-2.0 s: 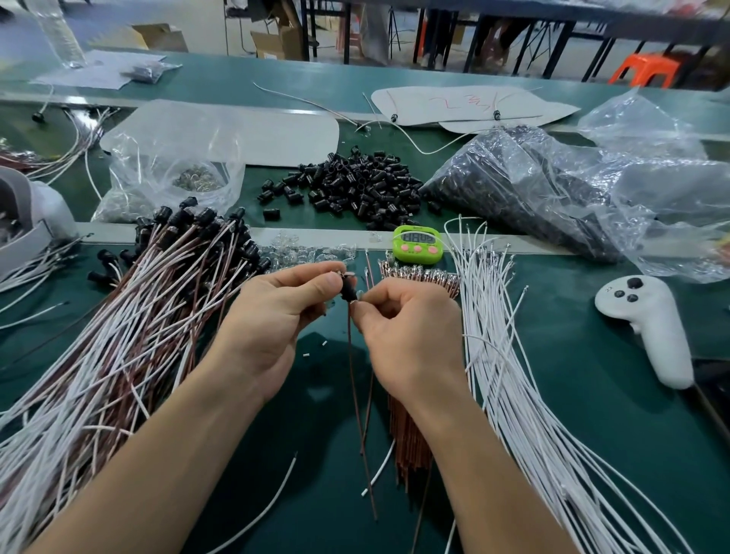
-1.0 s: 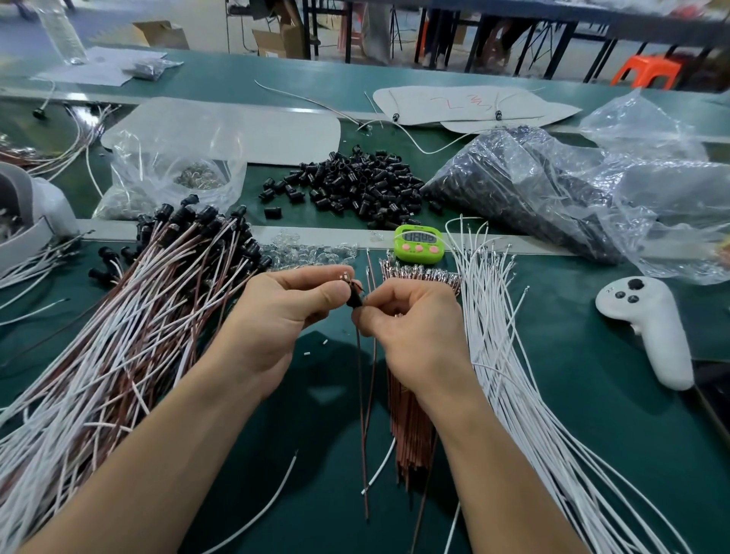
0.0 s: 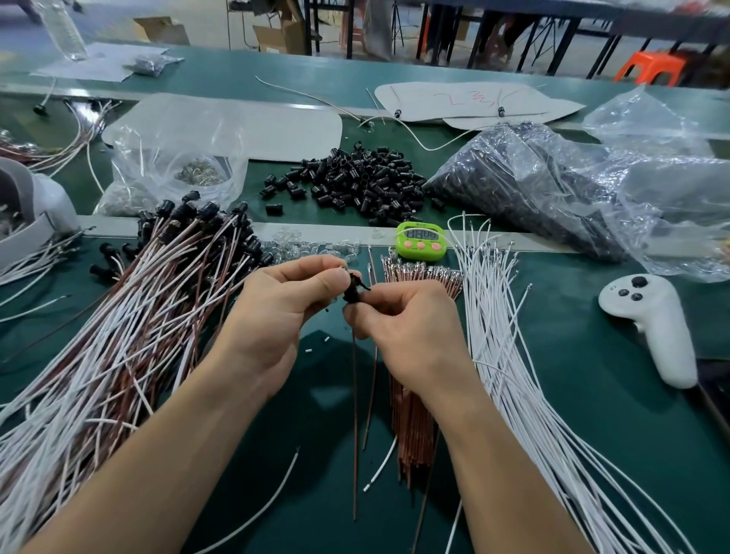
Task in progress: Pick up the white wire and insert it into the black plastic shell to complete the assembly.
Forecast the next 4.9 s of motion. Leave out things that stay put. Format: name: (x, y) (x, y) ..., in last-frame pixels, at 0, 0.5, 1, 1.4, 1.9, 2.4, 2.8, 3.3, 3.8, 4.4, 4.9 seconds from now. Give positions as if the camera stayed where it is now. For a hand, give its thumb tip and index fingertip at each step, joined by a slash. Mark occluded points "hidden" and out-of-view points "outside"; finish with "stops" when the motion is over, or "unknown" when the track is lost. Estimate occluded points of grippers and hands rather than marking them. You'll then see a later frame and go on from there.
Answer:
black plastic socket shell with white and brown wires: (351, 291) (348, 290) (297, 262) (307, 278) (341, 308) (350, 322) (350, 322) (350, 328) stops
small clear bulb: hidden hidden hidden hidden (360, 292) (366, 291) (364, 293) (368, 299) (373, 305) (376, 308) (370, 301)
left hand: (351, 281)/(350, 270) (347, 276)/(349, 268) (295, 247)/(294, 241) (309, 262)/(304, 257) (350, 294)/(350, 291) (363, 306)/(362, 297) (359, 306)/(360, 298) (364, 310)/(365, 298) (368, 314)/(370, 302) (375, 318)/(373, 302) (368, 314)/(368, 302)
right hand: (345, 305)/(347, 315) (340, 304)/(345, 317) (335, 292)/(326, 285) (361, 255)/(349, 252) (378, 269)/(372, 267) (375, 282)/(366, 278) (372, 287)/(362, 284) (378, 293)/(368, 296) (383, 297)/(372, 302) (383, 300)/(374, 307) (378, 294)/(369, 298)

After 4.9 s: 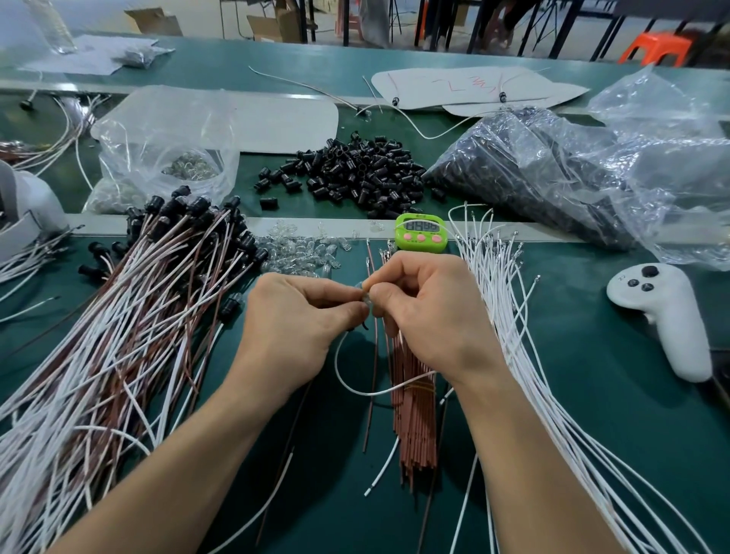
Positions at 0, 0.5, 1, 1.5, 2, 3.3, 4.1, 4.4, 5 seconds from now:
black plastic socket shell with white and brown wires: (352, 327) (349, 327) (349, 331) (355, 320) (357, 316) (353, 322) (347, 309) (333, 292) (335, 288)
small clear bulb: (367, 297) (365, 298) (375, 295) (385, 291) (369, 285) (362, 292) (350, 272) (331, 259) (340, 253)
left hand: (366, 310)/(365, 298) (366, 307)/(365, 293) (367, 308)/(369, 290) (370, 304)/(367, 287) (370, 299)/(363, 290) (357, 299)/(364, 300) (349, 289)/(361, 289) (330, 273)/(338, 276) (329, 270)/(335, 270)
right hand: (376, 289)/(365, 294) (372, 287)/(363, 291) (368, 290)/(359, 293) (392, 280)/(383, 280) (379, 276)/(370, 275) (366, 283)/(356, 280) (363, 278)/(368, 278) (327, 315)/(352, 293) (326, 322)/(335, 322)

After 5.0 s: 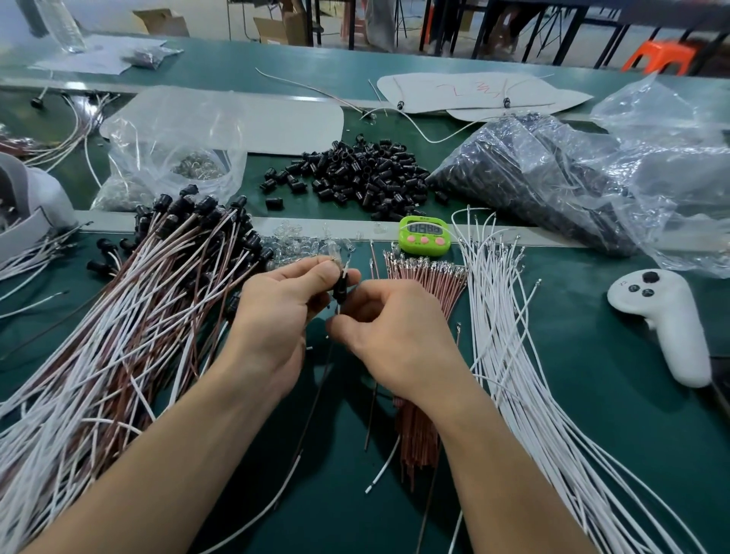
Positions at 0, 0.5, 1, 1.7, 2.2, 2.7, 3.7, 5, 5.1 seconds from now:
black plastic socket shell with white and brown wires: (340, 288) (352, 301) (351, 303) (351, 317) (348, 327) (351, 330) (351, 344) (343, 314) (342, 314)
small clear bulb: (346, 254) (356, 266) (356, 264) (361, 283) (363, 293) (367, 294) (374, 314) (353, 270) (352, 269)
left hand: (334, 270)/(340, 270) (354, 279)/(359, 275) (355, 279)/(363, 278) (356, 294)/(364, 293) (357, 303)/(368, 301) (359, 306)/(367, 308) (367, 321)/(370, 316) (351, 289)/(356, 286) (351, 289)/(356, 287)
right hand: (331, 321)/(339, 321) (362, 270)/(363, 274) (357, 277)/(361, 277) (355, 297)/(364, 303) (355, 308)/(364, 308) (361, 313)/(370, 294) (359, 334)/(367, 313) (350, 290)/(355, 297) (350, 290)/(355, 295)

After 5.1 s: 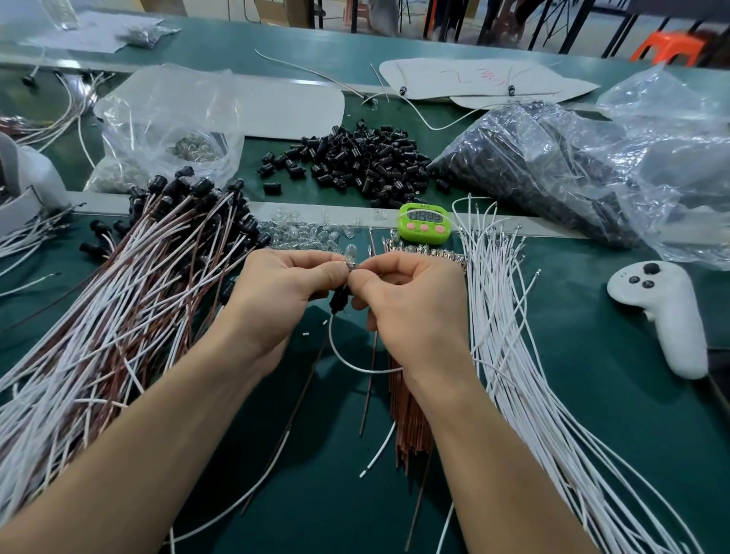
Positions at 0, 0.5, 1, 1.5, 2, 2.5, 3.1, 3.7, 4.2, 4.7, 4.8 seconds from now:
black plastic socket shell with white and brown wires: (339, 299) (339, 298) (341, 303) (344, 316) (339, 332) (340, 333) (354, 302) (354, 290) (350, 291) stops
small clear bulb: (350, 255) (349, 253) (359, 267) (364, 281) (365, 301) (365, 301) (387, 282) (386, 278) (375, 285) (369, 289) (370, 290)
left hand: (349, 275)/(354, 272) (351, 273)/(354, 267) (351, 278)/(358, 273) (357, 293)/(367, 286) (357, 313)/(369, 304) (358, 316)/(364, 317) (367, 327)/(373, 317) (362, 318)/(369, 291) (349, 319)/(359, 288) (345, 305)/(364, 291) (343, 301)/(363, 296)
right hand: (348, 276)/(352, 281) (347, 275)/(350, 268) (356, 285)/(361, 286) (356, 301)/(368, 299) (362, 319)/(350, 297) (362, 316)/(353, 303) (373, 296)/(376, 286) (371, 289)/(374, 281) (367, 290)/(364, 283) (364, 295)/(359, 289) (364, 298)/(359, 293)

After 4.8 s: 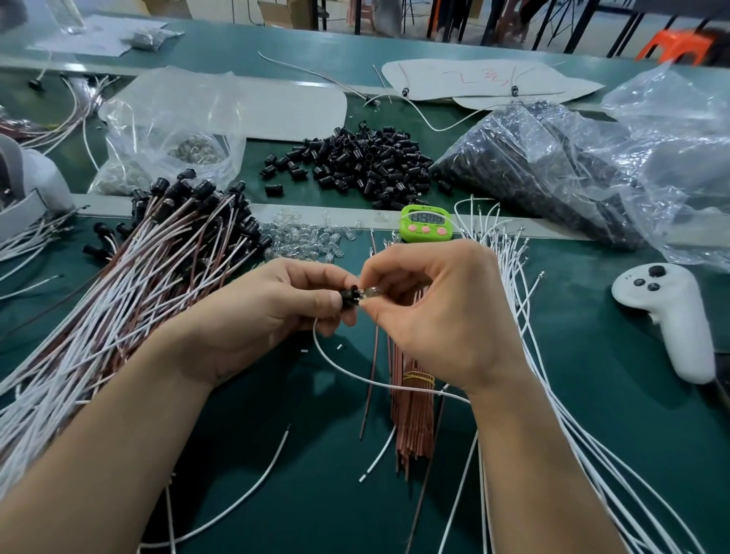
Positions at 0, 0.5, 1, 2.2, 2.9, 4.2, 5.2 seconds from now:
black plastic socket shell with white and brown wires: (349, 297) (351, 294) (356, 289) (353, 283) (368, 279) (377, 264) (370, 265)
left hand: (343, 304)/(364, 299) (344, 299)/(362, 298) (348, 293)/(350, 285) (343, 286)/(347, 284) (362, 279)/(359, 307) (359, 266)/(364, 288) (370, 269)/(376, 257)
right hand: (365, 301)/(359, 295) (362, 303)/(361, 285) (380, 274)/(366, 279) (367, 266)/(351, 272) (378, 255)/(363, 271) (387, 252)/(373, 259) (375, 276)/(361, 252)

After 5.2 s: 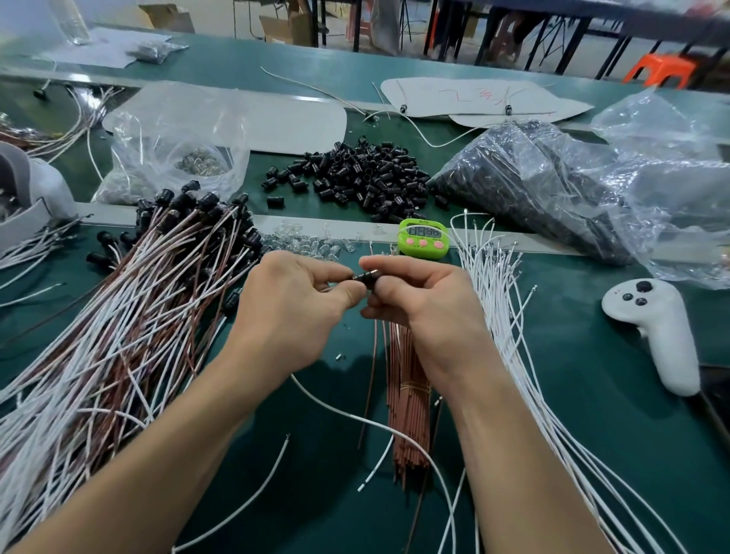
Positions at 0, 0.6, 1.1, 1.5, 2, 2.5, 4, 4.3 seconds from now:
black plastic socket shell with white and brown wires: (368, 279) (363, 292) (370, 289) (361, 272) (361, 287) (362, 295) (315, 263) (318, 260)
left hand: (369, 283)/(375, 271) (361, 296)/(351, 297) (372, 291)/(373, 284) (359, 286)/(349, 299) (355, 298)/(365, 280) (360, 300)/(370, 279) (308, 244)/(314, 257) (287, 230)/(318, 253)
right hand: (373, 289)/(360, 266) (349, 293)/(354, 291) (366, 286)/(374, 286) (380, 259)/(357, 269) (371, 282)/(362, 276) (372, 295)/(353, 282) (320, 293)/(307, 310) (332, 289)/(311, 308)

